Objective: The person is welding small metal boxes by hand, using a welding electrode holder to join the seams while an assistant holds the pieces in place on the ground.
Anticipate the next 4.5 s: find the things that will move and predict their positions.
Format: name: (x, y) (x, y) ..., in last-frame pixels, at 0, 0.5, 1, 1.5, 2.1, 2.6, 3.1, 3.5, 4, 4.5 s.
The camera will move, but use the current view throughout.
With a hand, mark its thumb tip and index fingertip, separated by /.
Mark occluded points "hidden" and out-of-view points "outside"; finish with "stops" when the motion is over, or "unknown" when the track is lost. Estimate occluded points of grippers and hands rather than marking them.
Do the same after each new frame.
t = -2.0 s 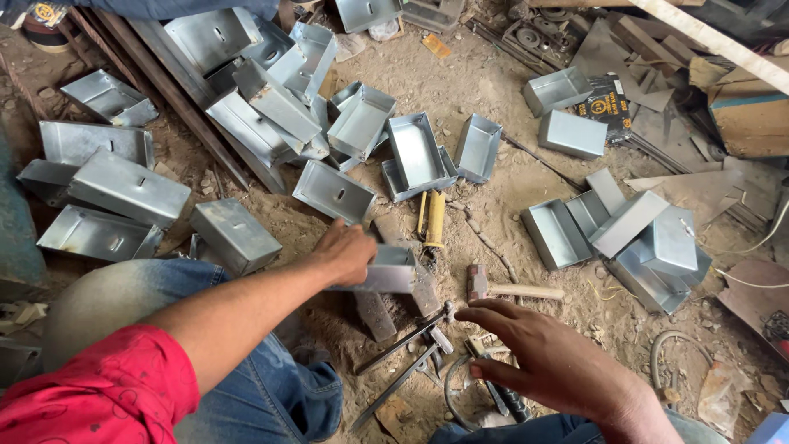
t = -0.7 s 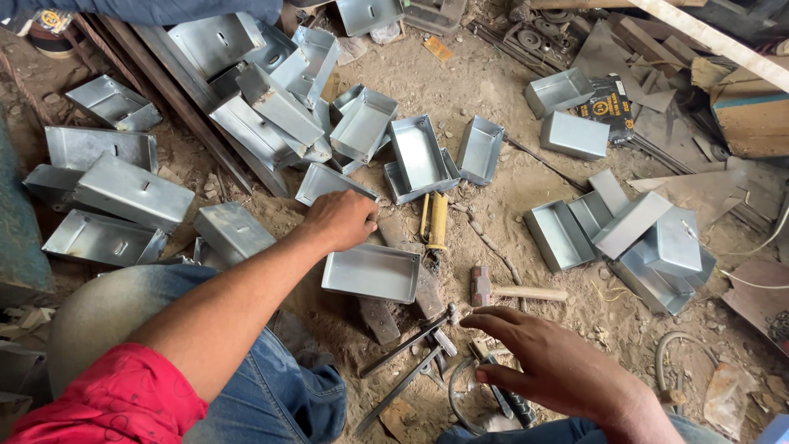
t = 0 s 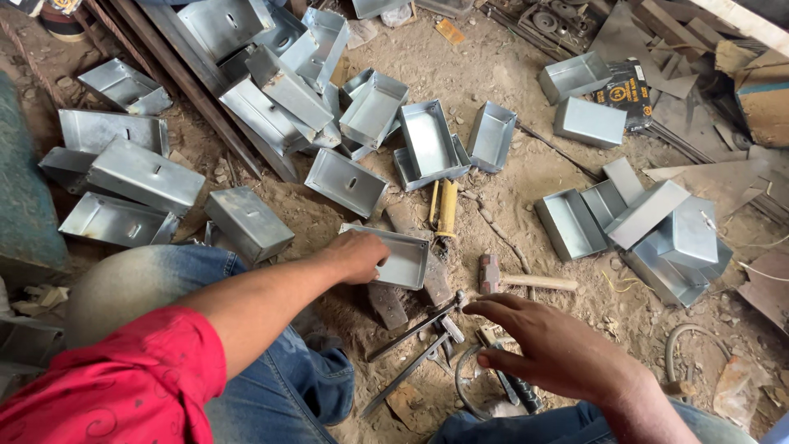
open galvanized metal box: (387, 257) (382, 259) (392, 262) (399, 261) (395, 264) (394, 264) (397, 263) (398, 263) (384, 228) (370, 95)
left hand: (373, 276)/(377, 265) (368, 281)/(368, 276) (385, 255)/(387, 254) (390, 256)/(384, 248) (388, 258)/(383, 249) (390, 257)/(384, 247) (393, 261)/(387, 250) (394, 264)/(390, 249) (383, 224)/(382, 215) (359, 99)/(365, 82)
right hand: (476, 359)/(463, 301) (464, 366)/(449, 313) (452, 375)/(436, 322) (464, 373)/(447, 319) (461, 374)/(443, 321) (460, 374)/(442, 320) (463, 377)/(446, 322) (462, 375)/(445, 322) (461, 370)/(441, 319) (471, 347)/(456, 316)

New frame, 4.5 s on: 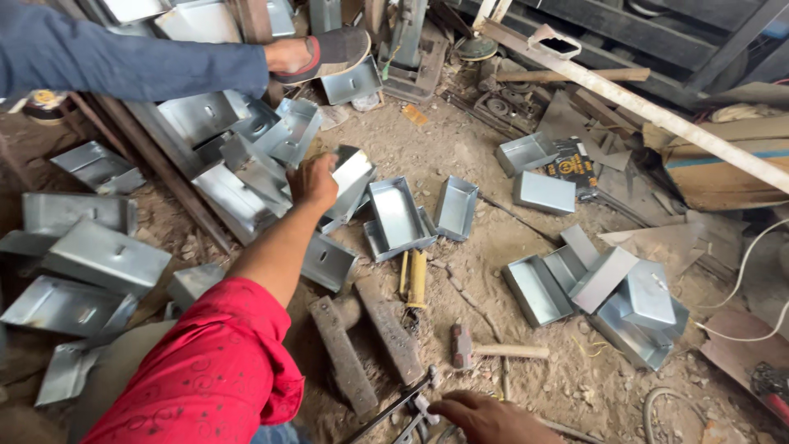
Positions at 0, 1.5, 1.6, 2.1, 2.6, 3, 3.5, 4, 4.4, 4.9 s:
open galvanized metal box: (341, 176) (322, 187) stops
open galvanized metal box: (603, 280) (603, 280) (603, 280) (573, 279) (580, 275) (555, 251) (387, 343) (385, 361) (406, 374) (406, 374)
left hand: (332, 178)/(337, 163) (345, 411)/(366, 368) (331, 407)/(354, 381) (341, 386)/(351, 371) (347, 381)/(354, 368) (353, 398)/(380, 373) (369, 426)/(394, 385) (350, 388)/(366, 351) (405, 341)/(410, 305) (409, 368)/(409, 341)
right hand: outside/(431, 407) (566, 334)/(565, 323) (578, 322)/(585, 314) (566, 283)/(584, 289) (582, 282)/(589, 279) (556, 254)/(558, 248) (381, 326)/(373, 323) (391, 334)/(385, 321) (413, 377)/(411, 352) (410, 401)/(398, 357)

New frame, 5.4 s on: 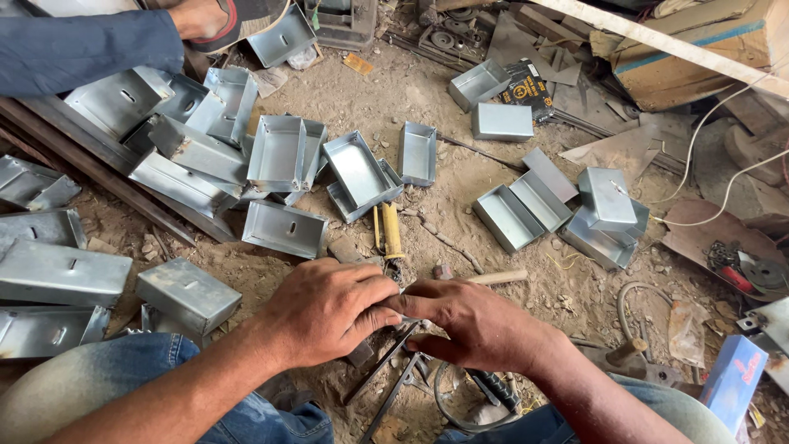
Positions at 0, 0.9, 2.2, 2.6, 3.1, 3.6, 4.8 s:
open galvanized metal box: (397, 308) (397, 308) (397, 308) (397, 308) (397, 308) (397, 308) (376, 320)
black and yellow welding electrode holder: (491, 382) (491, 382) (491, 382) (491, 382) (491, 382) (491, 382) (501, 303)
left hand: (396, 319)/(383, 298) (402, 327)/(365, 314) (400, 335)/(360, 317) (389, 311)/(377, 298) (355, 256)/(344, 261) (367, 273)/(360, 269) (375, 314)/(381, 273)
right hand: (408, 353)/(378, 308) (412, 358)/(375, 313) (413, 363)/(373, 315) (420, 345)/(382, 297) (456, 285)/(439, 238) (503, 329)/(506, 310) (501, 299)/(496, 305)

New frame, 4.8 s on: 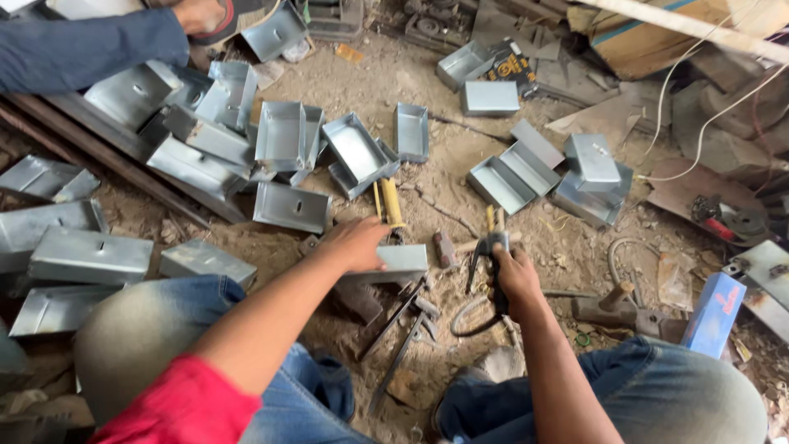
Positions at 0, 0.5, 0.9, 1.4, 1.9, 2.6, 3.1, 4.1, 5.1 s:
open galvanized metal box: (386, 261) (382, 262) (355, 241) (360, 235) stops
black and yellow welding electrode holder: (497, 253) (469, 280) (445, 267) (425, 247) (425, 237) stops
left hand: (383, 269)/(386, 232) (357, 268)/(371, 243) (327, 244)/(346, 222) (342, 255)/(342, 227) stops
right hand: (497, 250)/(493, 258) (461, 281)/(463, 285) (422, 285)/(437, 282) (408, 276)/(419, 279) stops

